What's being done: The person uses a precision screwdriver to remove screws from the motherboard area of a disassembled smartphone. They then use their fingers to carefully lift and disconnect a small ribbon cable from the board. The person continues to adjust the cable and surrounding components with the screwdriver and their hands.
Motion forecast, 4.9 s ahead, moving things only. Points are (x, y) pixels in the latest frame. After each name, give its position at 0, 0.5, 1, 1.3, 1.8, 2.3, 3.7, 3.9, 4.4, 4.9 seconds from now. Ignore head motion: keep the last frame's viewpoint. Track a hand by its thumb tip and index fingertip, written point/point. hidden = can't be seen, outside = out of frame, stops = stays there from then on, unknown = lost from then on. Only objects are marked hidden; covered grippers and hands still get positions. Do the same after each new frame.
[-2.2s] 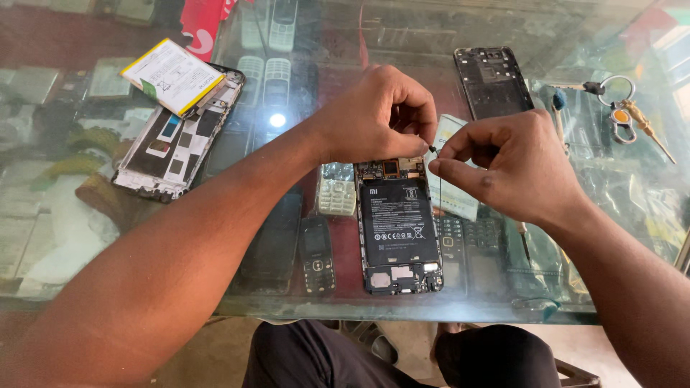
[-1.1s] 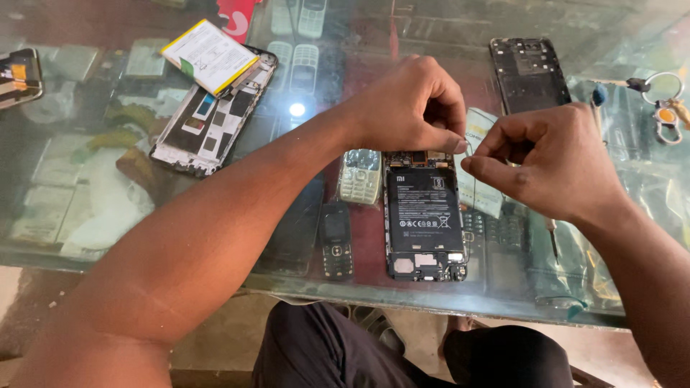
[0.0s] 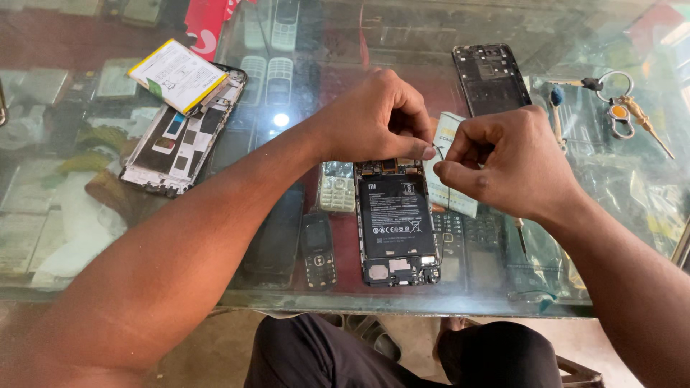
thin black antenna cable: (447, 177) (448, 177) (448, 177) (447, 178) (446, 177) (447, 176) (441, 171) (437, 168) (434, 167) (430, 170)
left hand: (427, 155)/(420, 147) (427, 156)/(422, 148) (432, 156)/(424, 144) (430, 157)/(427, 144) (430, 157)/(428, 148) (432, 157)/(430, 146) (438, 142)/(430, 138) (437, 135)/(430, 136) (424, 125)/(422, 128) (423, 127)/(419, 126)
right hand: (447, 166)/(461, 170) (448, 168)/(464, 170) (448, 169)/(464, 173) (448, 170)/(462, 173) (448, 168)/(462, 171) (447, 168)/(463, 173) (439, 159)/(454, 165) (437, 156)/(450, 162) (431, 158)/(442, 152) (431, 161)/(441, 153)

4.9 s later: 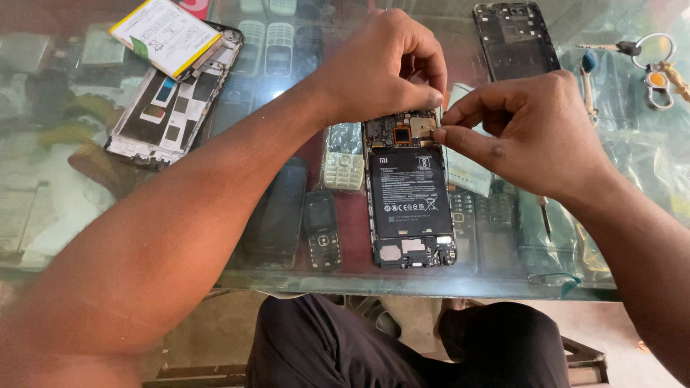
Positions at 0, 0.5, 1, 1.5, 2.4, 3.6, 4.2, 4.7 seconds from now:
left hand: (438, 97)/(434, 96) (439, 98)/(433, 96) (423, 102)/(420, 99) (420, 96)/(416, 92) (418, 101)/(417, 95) (415, 108)/(413, 101) stops

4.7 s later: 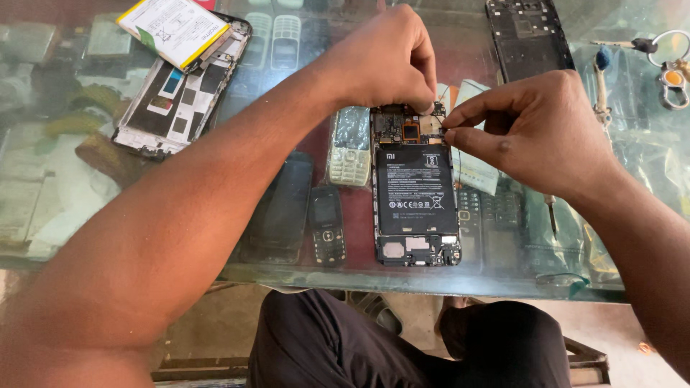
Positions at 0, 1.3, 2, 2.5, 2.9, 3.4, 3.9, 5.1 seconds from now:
left hand: (423, 104)/(423, 97) (422, 105)/(427, 102) (428, 101)/(419, 96) (432, 101)/(420, 95) (437, 107)/(418, 97) (430, 108)/(413, 99) stops

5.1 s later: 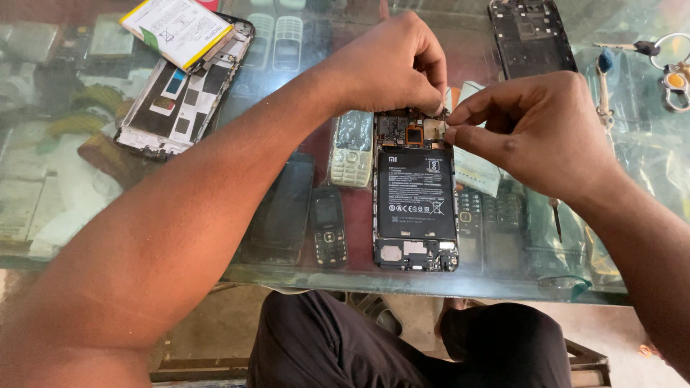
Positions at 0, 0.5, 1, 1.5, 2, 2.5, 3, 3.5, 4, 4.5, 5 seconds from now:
thin black antenna cable: (453, 148) (451, 151) (451, 152) (450, 152) (450, 152) (451, 152) (451, 153) (450, 150) (456, 165) (452, 162) (451, 161)
left hand: (434, 106)/(432, 103) (440, 103)/(431, 105) (436, 103)/(428, 105) (437, 103)/(431, 102) (429, 107)/(428, 108) (433, 102)/(422, 106) (421, 106)/(430, 103) (418, 101)/(427, 99) (422, 123)/(439, 120) (418, 120)/(432, 112) (416, 119)/(434, 119)
right hand: (456, 136)/(462, 126) (454, 159)/(460, 138) (453, 158)/(463, 129) (453, 161)/(459, 124) (454, 160)/(459, 126) (454, 160)/(455, 122) (452, 160)/(454, 123) (451, 159)/(450, 120) (449, 174)/(448, 132) (445, 169)/(449, 135) (443, 168)/(443, 132)

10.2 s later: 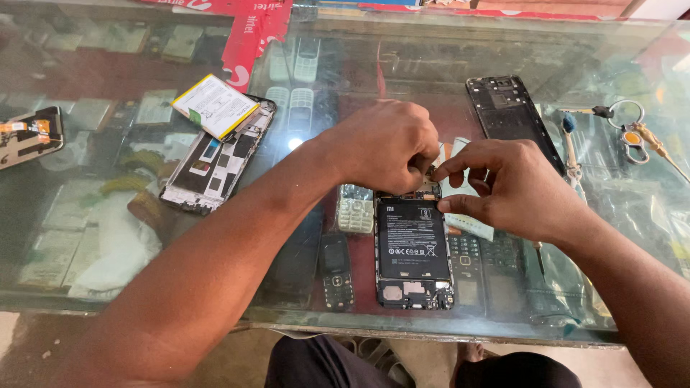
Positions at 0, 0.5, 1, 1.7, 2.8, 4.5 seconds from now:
left hand: (409, 172)/(410, 167) (402, 165)/(417, 167) (409, 160)/(420, 157) (416, 165)/(416, 156) (416, 164)/(415, 157) (425, 139)/(408, 147)
right hand: (438, 210)/(433, 176) (439, 209)/(434, 175) (435, 208)/(436, 179) (439, 209)/(436, 177) (452, 174)/(451, 164) outside/(644, 345)

